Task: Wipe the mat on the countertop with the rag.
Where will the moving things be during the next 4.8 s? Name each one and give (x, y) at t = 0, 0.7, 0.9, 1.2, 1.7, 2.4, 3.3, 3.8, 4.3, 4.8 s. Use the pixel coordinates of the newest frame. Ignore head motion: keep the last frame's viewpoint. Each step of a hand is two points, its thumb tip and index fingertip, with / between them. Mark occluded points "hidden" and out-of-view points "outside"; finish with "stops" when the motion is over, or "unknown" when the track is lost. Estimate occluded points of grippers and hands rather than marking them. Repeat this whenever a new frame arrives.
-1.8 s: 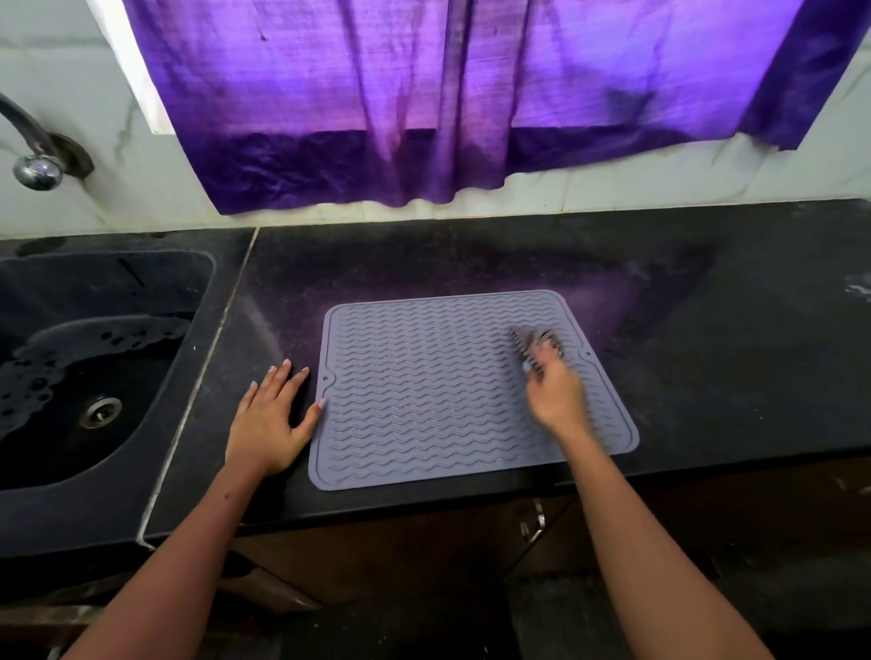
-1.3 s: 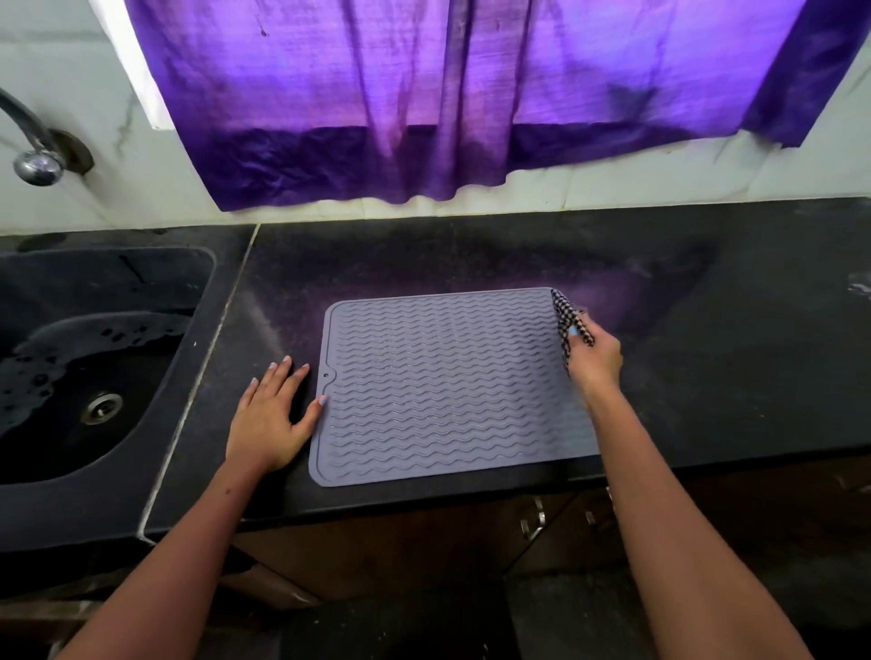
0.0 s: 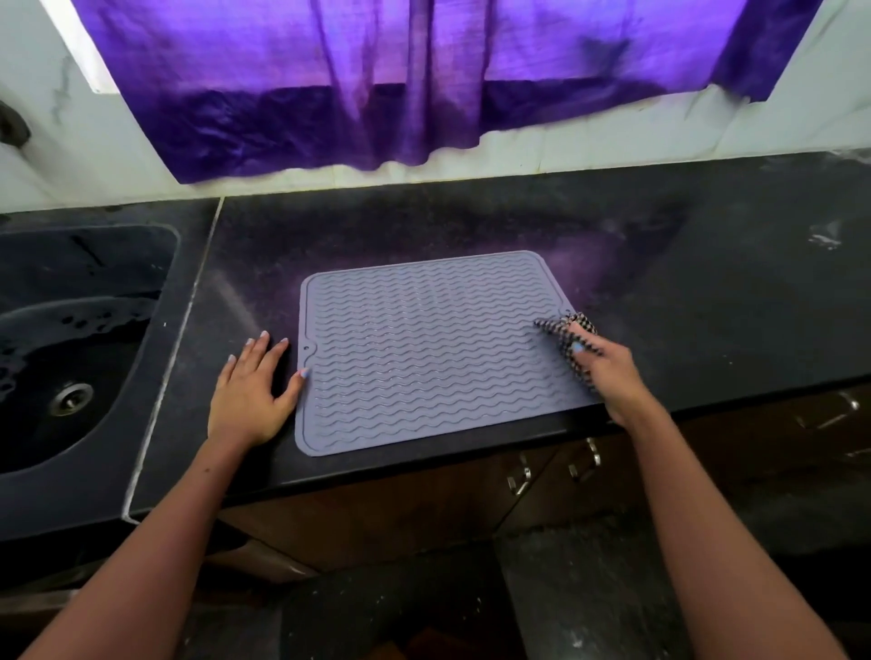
black and white checkered rag: (572, 340) (492, 342) (500, 329) (420, 351) (378, 336) (325, 339) (341, 338) (369, 293) (350, 314) (333, 307)
left hand: (303, 370)/(281, 341) (297, 371)/(269, 339) (293, 373)/(280, 340) (291, 374)/(279, 340) (287, 377)/(279, 343) (272, 376)/(278, 342) (283, 373)/(276, 345) (287, 368)/(278, 344) (292, 350)/(280, 320) (289, 349)/(280, 318)
right hand: (574, 348)/(565, 328) (483, 368)/(482, 335) (497, 328)/(499, 313) (405, 386)/(411, 338) (373, 349)/(380, 315) (320, 358)/(328, 319) (335, 374)/(334, 329) (359, 309)/(370, 277) (345, 335)/(343, 304) (325, 338)/(324, 298)

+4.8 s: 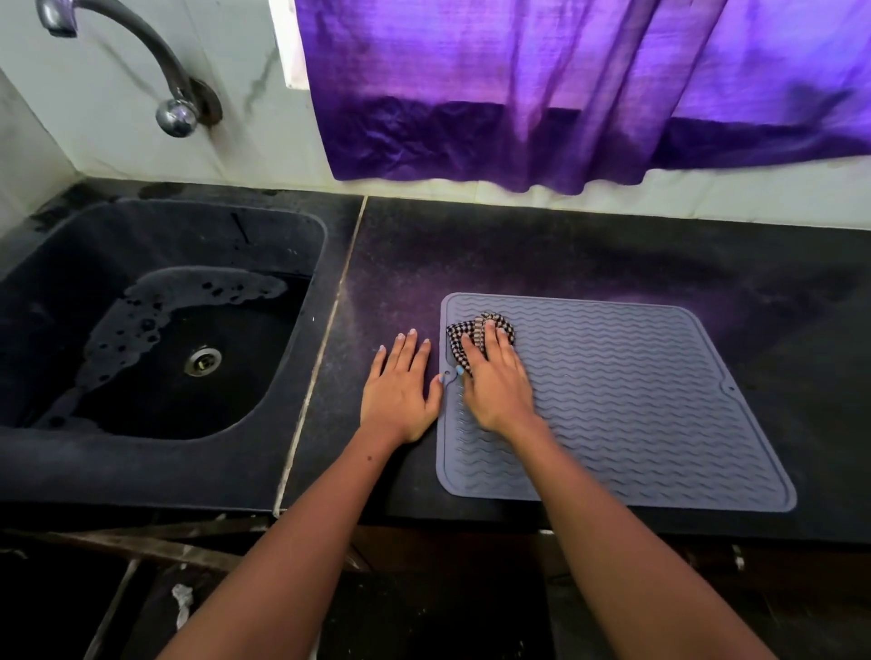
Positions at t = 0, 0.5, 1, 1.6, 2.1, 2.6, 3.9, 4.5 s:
black and white checkered rag: (479, 336) (487, 318) (514, 298) (502, 314) (543, 322) (590, 302) (671, 307) (660, 329)
right hand: (466, 367)/(471, 325) (477, 335)/(478, 299) (510, 301)/(517, 284) (494, 336)/(490, 307) (532, 355)/(534, 314) (580, 323)/(587, 291) (675, 314)/(675, 301) (667, 325)/(659, 311)

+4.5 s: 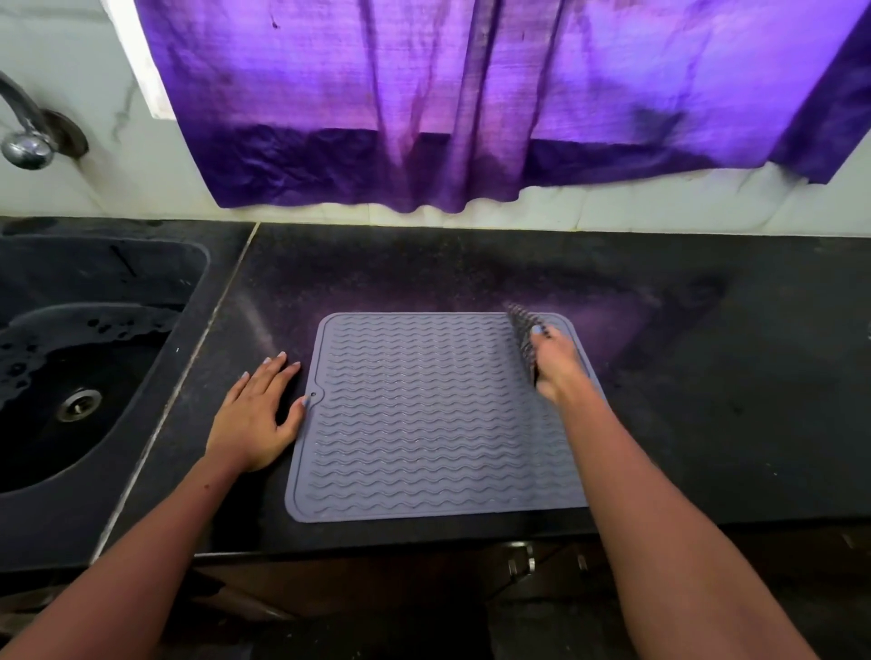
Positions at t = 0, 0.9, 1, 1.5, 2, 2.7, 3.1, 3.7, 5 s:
black and white checkered rag: (525, 335) (575, 331) (555, 356) (585, 359) (575, 397) (597, 426) (538, 401) (508, 401) (368, 418)
left hand: (303, 398)/(293, 363) (304, 397)/(293, 365) (303, 397)/(294, 364) (304, 399)/(293, 364) (303, 401)/(292, 366) (308, 418)/(291, 378) (300, 422)/(287, 382) stops
right hand: (529, 331)/(526, 318) (576, 340)/(573, 319) (556, 375)/(553, 344) (580, 355)/(578, 341) (565, 424)/(564, 387) (582, 454)/(590, 418) (535, 418)/(545, 386) (500, 397)/(509, 377) (365, 439)/(364, 401)

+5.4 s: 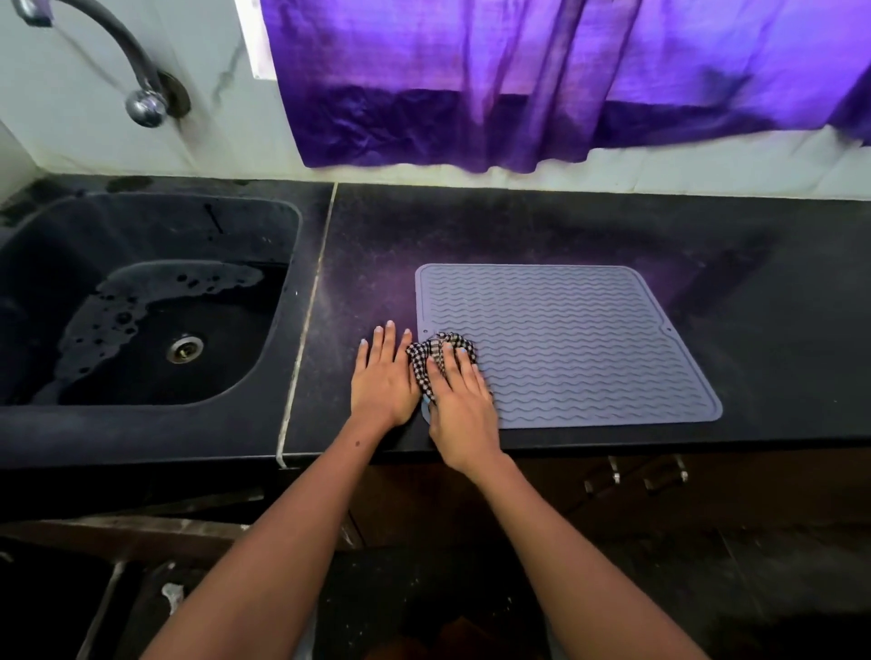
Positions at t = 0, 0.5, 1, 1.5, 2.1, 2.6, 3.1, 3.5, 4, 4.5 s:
black and white checkered rag: (441, 358) (479, 323) (441, 337) (458, 313) (449, 295) (477, 266) (445, 281) (487, 279) (511, 253) (503, 271)
left hand: (414, 361)/(403, 326) (415, 355)/(404, 326) (414, 356)/(402, 326) (419, 330)/(398, 303) (422, 332)/(393, 300) stops
right hand: (432, 400)/(434, 347) (474, 323)/(475, 305) (439, 360)/(429, 334) (450, 344)/(449, 305) (443, 317)/(445, 281) (473, 263)/(474, 251) (437, 307)/(430, 277) (477, 295)/(474, 264) (512, 260)/(514, 239) (502, 287)/(494, 267)

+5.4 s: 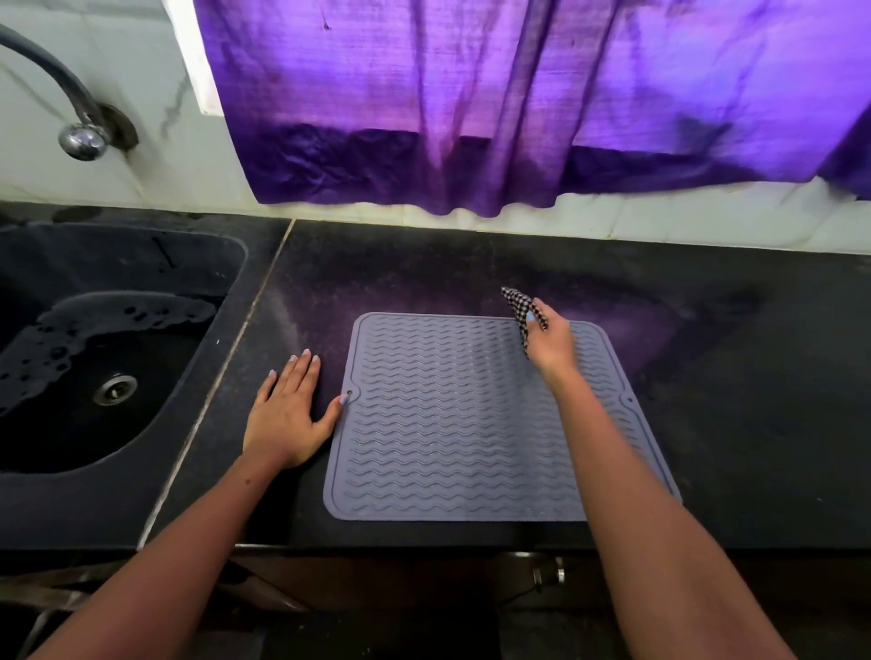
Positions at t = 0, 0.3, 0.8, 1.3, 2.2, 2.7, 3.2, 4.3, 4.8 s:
black and white checkered rag: (524, 313) (518, 345) (576, 324) (584, 340) (600, 379) (621, 389) (620, 420) (540, 402) (540, 403)
left hand: (340, 397)/(313, 355) (341, 397)/(313, 357) (341, 397)/(312, 356) (342, 397)/(312, 357) (342, 396)/(312, 356) (342, 398)/(312, 359) (342, 422)/(308, 378) stops
right hand: (527, 320)/(529, 303) (509, 367)/(525, 333) (576, 338)/(579, 324) (589, 332)/(582, 324) (601, 400)/(601, 368) (620, 384)/(605, 367) (614, 449)/(613, 410) (538, 430)/(552, 386) (540, 401)/(541, 385)

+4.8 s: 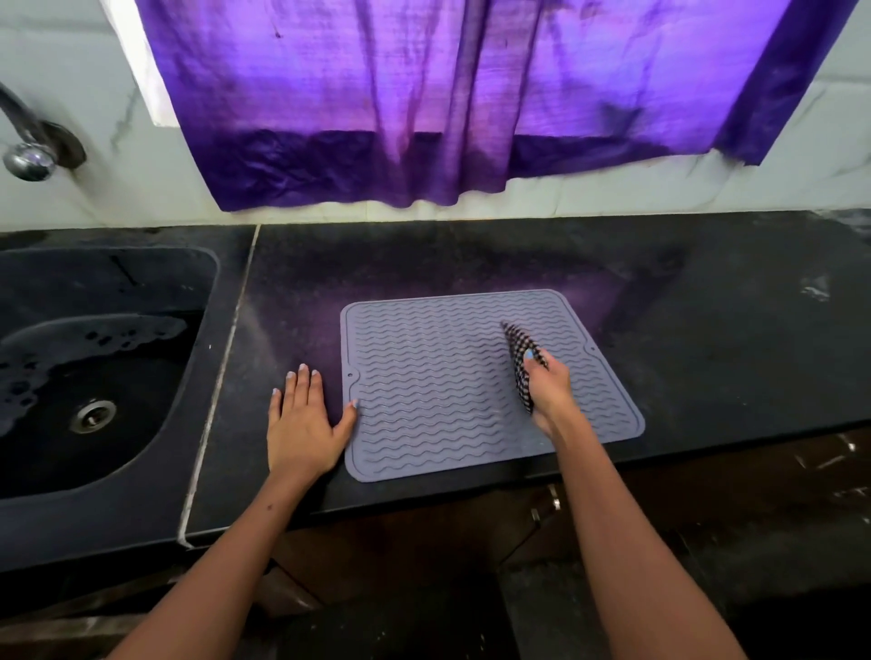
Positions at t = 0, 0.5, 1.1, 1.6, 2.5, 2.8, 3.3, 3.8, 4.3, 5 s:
black and white checkered rag: (521, 359) (440, 373) (407, 371) (374, 359) (356, 390) (375, 382) (379, 410) (462, 391) (538, 342) (591, 338)
left hand: (355, 400)/(312, 369) (354, 399)/(312, 369) (346, 399)/(312, 368) (335, 408)/(314, 370) (322, 405)/(311, 370) (330, 404)/(313, 373) (336, 409)/(315, 377) (338, 408)/(314, 378) (358, 412)/(314, 378) (359, 412)/(315, 379)
right hand: (522, 356)/(520, 344) (433, 407)/(431, 364) (399, 404)/(401, 357) (371, 373)/(376, 338) (349, 426)/(347, 376) (375, 381)/(375, 355) (379, 448)/(364, 404) (458, 423)/(454, 378) (533, 356)/(535, 330) (586, 354)/(586, 331)

